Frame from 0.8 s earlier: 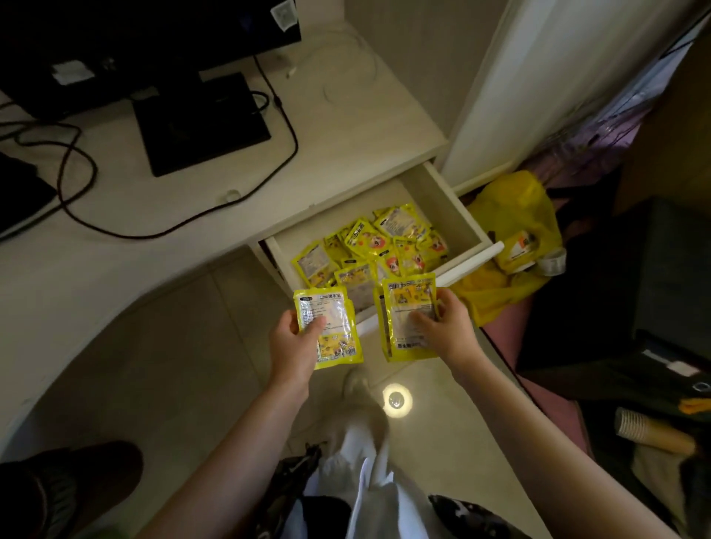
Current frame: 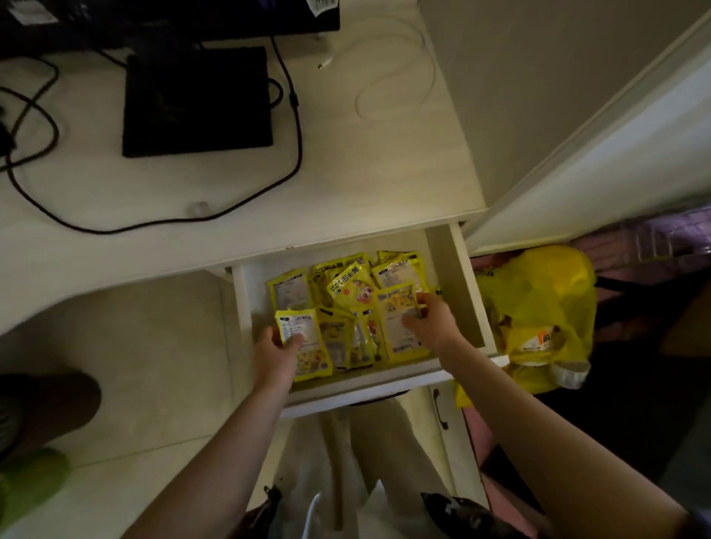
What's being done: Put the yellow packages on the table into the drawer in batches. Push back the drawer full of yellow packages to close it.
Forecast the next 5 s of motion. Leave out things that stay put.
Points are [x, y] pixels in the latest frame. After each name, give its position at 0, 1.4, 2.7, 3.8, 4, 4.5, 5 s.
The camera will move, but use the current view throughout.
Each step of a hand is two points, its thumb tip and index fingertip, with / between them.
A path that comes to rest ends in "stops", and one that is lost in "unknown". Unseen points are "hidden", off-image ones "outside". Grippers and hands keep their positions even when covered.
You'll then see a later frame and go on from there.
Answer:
yellow snack package: [303, 343] [281, 329] [279, 299] [279, 299] hidden hidden hidden
small stack of yellow snack packages: [400, 322] [391, 309] [388, 277] [388, 277] hidden hidden hidden
white drawer with black handle: [361, 317] [361, 317] [363, 325] [353, 268] [352, 261] [350, 253] [348, 259]
left hand: [300, 332]/[291, 333] [309, 369]/[301, 350] [300, 401]/[298, 395] [281, 292]/[281, 294] [281, 280]/[276, 278] [283, 266]/[277, 262] [295, 289]/[279, 278]
right hand: [406, 317]/[406, 303] [428, 327]/[418, 318] [461, 372]/[460, 366] [435, 261]/[435, 264] [429, 250]/[427, 250] [422, 240]/[418, 236] [418, 264]/[416, 262]

